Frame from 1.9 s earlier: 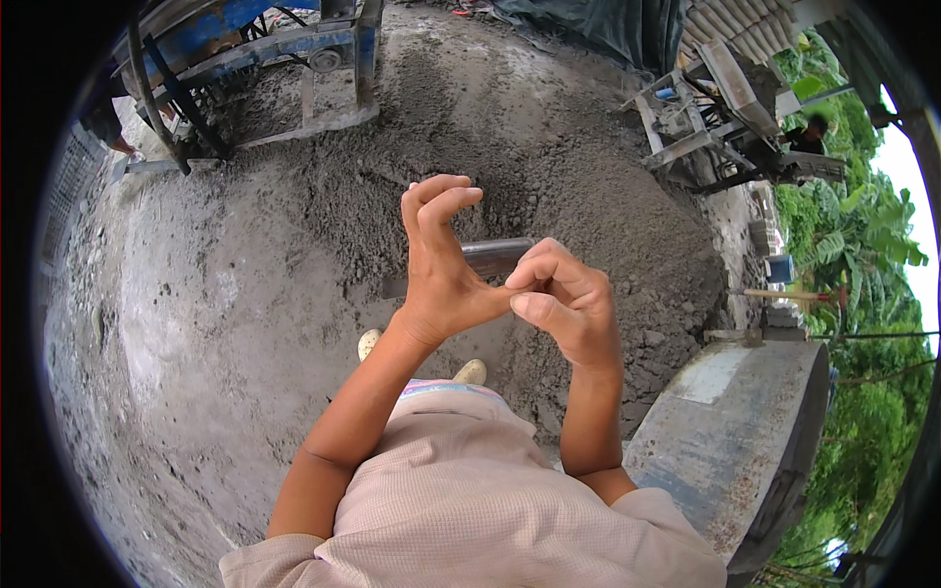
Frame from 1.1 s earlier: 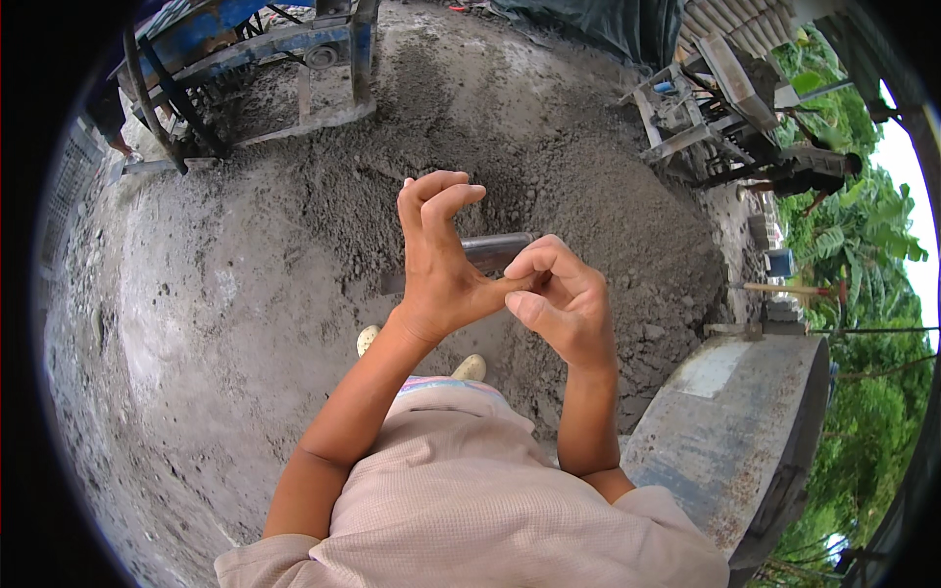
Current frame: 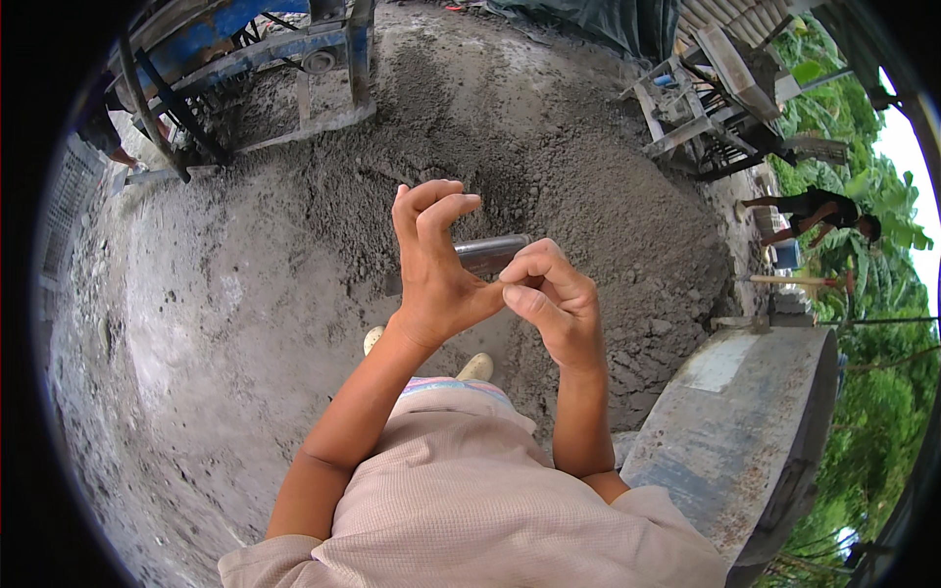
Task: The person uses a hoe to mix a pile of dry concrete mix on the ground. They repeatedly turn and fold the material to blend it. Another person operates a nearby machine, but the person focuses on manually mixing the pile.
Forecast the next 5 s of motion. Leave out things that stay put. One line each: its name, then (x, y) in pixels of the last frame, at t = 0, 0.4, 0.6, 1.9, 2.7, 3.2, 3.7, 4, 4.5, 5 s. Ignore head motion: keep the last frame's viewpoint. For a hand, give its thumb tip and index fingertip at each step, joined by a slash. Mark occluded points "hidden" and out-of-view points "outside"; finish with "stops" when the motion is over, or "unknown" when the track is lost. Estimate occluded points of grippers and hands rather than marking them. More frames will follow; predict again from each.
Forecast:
left hand: (521, 263)/(472, 197) (522, 269)/(470, 199) (520, 270)/(471, 203) (513, 245)/(468, 188) (520, 252)/(468, 204) (527, 265)/(470, 213) (530, 276)/(467, 213) (529, 275)/(463, 212) (534, 287)/(457, 214) (529, 280)/(464, 215)
right hand: (512, 294)/(508, 283) (518, 300)/(508, 284) (517, 299)/(508, 285) (519, 271)/(508, 254) (522, 267)/(518, 246) (533, 276)/(527, 255) (523, 288)/(521, 261) (506, 297)/(516, 261) (520, 317)/(508, 281) (523, 313)/(511, 287)

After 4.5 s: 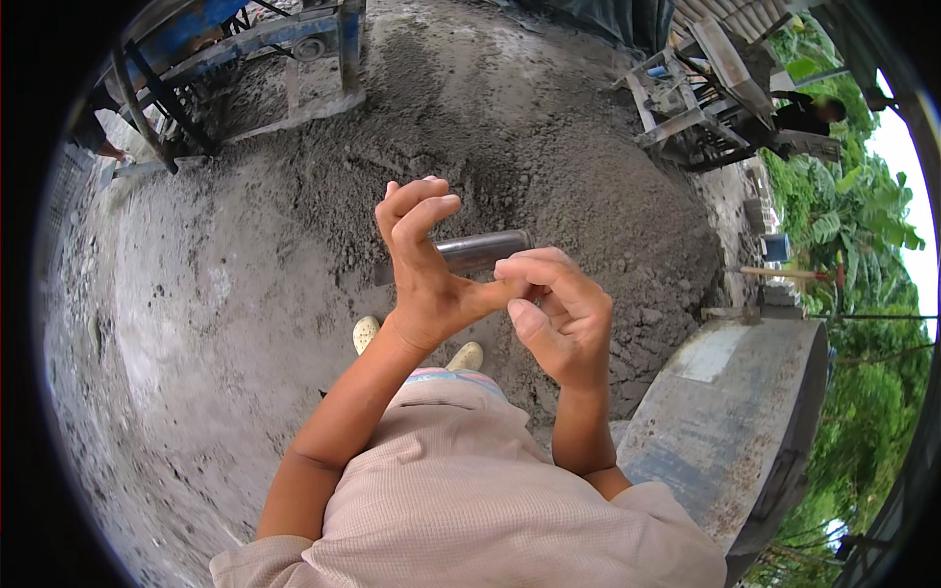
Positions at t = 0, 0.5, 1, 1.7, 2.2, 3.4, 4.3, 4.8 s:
metal shovel with D-handle: (465, 259) (465, 259) (465, 259) (465, 259) (383, 231) (457, 167) (441, 154) (456, 127)
left hand: (532, 276)/(455, 199) (527, 268)/(463, 200) (532, 270)/(461, 198) (519, 261)/(457, 184) (398, 248)/(350, 212) (354, 159)/(337, 151) (373, 138)/(364, 151) (400, 85)/(388, 97)
right hand: (519, 307)/(508, 269) (522, 302)/(510, 276) (521, 299)/(508, 272) (513, 273)/(503, 254) (639, 176)/(601, 166) (520, 11)/(503, 22) outside outside

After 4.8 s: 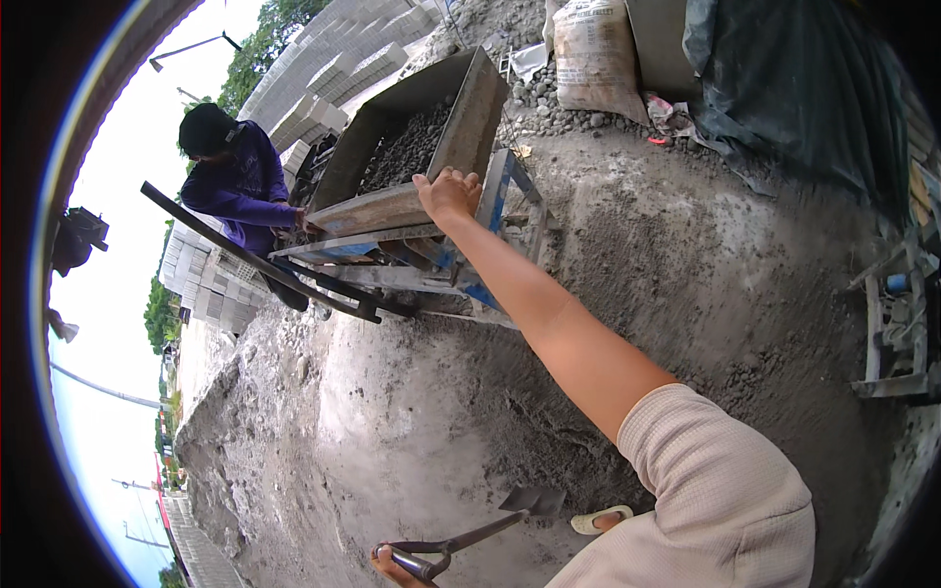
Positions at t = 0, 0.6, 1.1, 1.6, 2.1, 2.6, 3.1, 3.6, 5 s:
metal shovel with D-handle: (479, 534) (485, 538) (485, 534) (490, 534) (489, 535) (488, 529) (484, 531) (462, 527) outside
left hand: (384, 546)/(384, 544) (392, 557)/(389, 555) (389, 545)/(388, 541) (399, 547)/(394, 543) (403, 546)/(397, 542) (409, 539)/(397, 534) (406, 536)/(395, 530) (423, 503)/(432, 492) outside
right hand: (415, 178)/(448, 173) (411, 188)/(415, 178) (418, 188)/(418, 172) (420, 187)/(421, 174) (421, 190)/(417, 174) (421, 187)/(417, 172) (431, 191)/(420, 167) (630, 488)/(644, 488) outside

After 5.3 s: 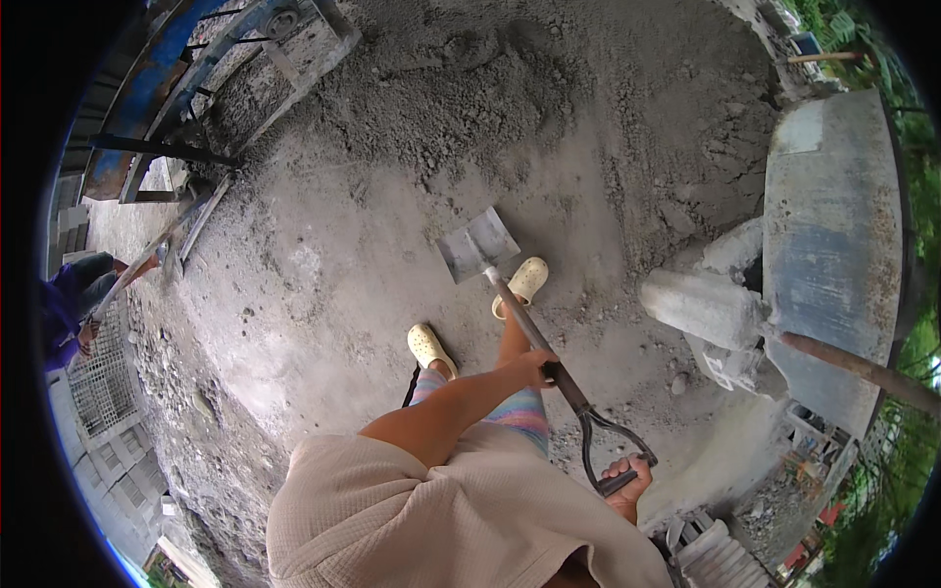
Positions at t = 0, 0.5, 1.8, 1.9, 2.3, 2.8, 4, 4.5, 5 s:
metal shovel with D-handle: (535, 338) (466, 256) (482, 177) (482, 182) (474, 167) (469, 205) (505, 181) outside hidden
left hand: (553, 351)/(552, 352) (352, 310)/(352, 309) (347, 191)/(347, 190) (356, 172)/(356, 174) (459, 158)/(448, 173) (468, 189)/(465, 192) (520, 208)/(516, 213) outside unknown
right hand: (627, 455)/(626, 460) (521, 333)/(516, 342) (559, 276)/(544, 281) (561, 287)/(546, 294) (593, 293)/(565, 307) (580, 342)/(555, 350) (612, 348)/(574, 347) (591, 64)/(546, 59) outside

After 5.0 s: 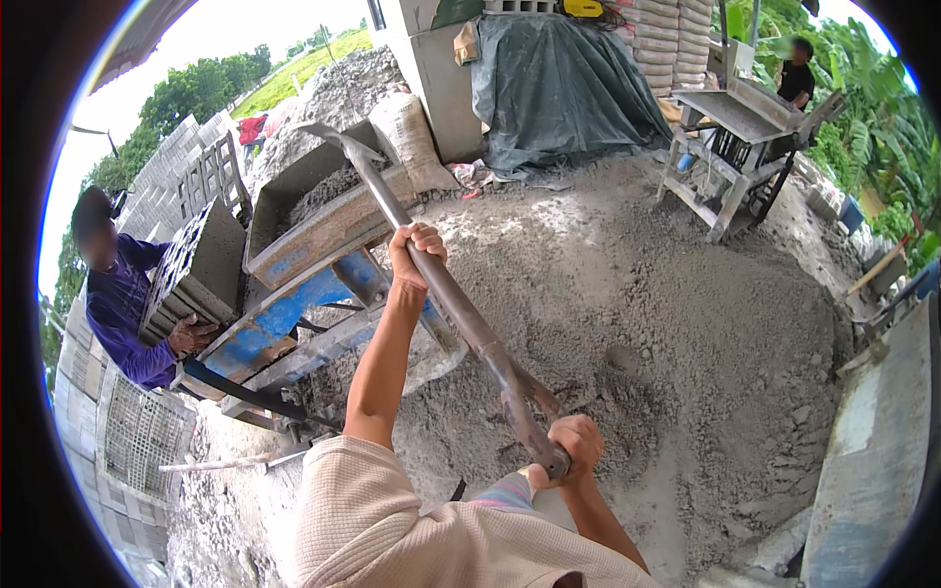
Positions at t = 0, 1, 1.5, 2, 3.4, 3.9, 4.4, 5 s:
metal shovel with D-handle: (438, 279) outside (615, 533) (595, 546) (595, 361) outside (649, 509) (603, 575)
left hand: (412, 221)/(409, 231) (653, 586)/outside (616, 523)/(614, 526) (604, 541)/(600, 544) (571, 273)/(572, 288) outside (649, 499)/(646, 501) (614, 573)/(610, 576)

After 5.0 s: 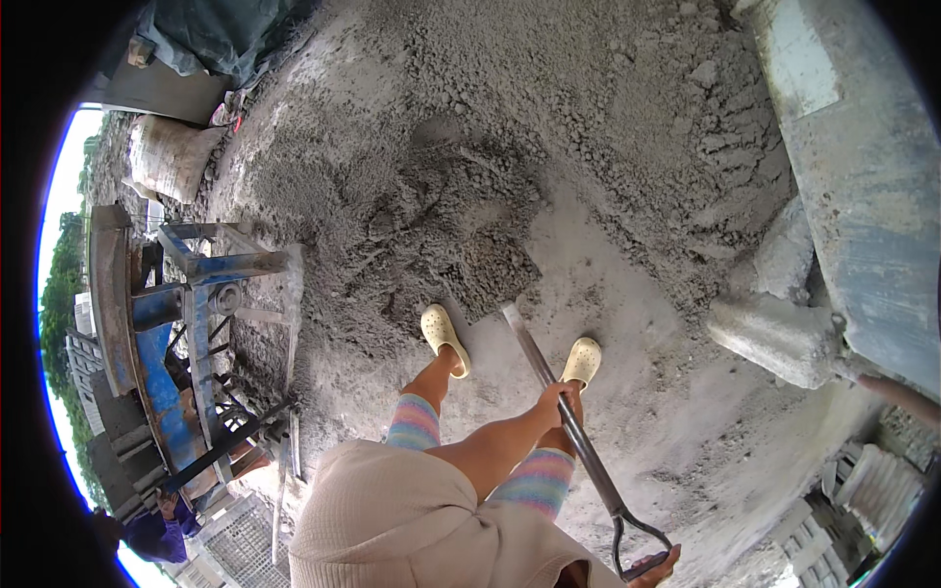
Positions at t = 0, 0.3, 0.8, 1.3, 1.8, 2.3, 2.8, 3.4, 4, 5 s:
metal shovel with D-handle: (554, 394) (510, 363) (115, 223) (95, 302) (155, 239) (614, 401) (460, 362) (506, 385) (599, 420) (69, 332)
left hand: (569, 384)/(565, 391) (526, 359)/(524, 365) (116, 180)/(117, 188) (97, 255)/(100, 261) (122, 181)/(136, 184) (614, 378)/(614, 385) (463, 344)/(459, 351) (502, 369)/(501, 375) (625, 428)/(623, 434) (70, 274)/(74, 283)
right hand: (680, 546)/(659, 555) (670, 538)/(647, 543) (317, 226)/(330, 243) (188, 379)/(208, 325) (514, 330)/(469, 336) (800, 493)/(775, 512) (628, 394)/(619, 415) (676, 421)/(665, 438) (790, 567)/(769, 571) (115, 430)/(111, 396)

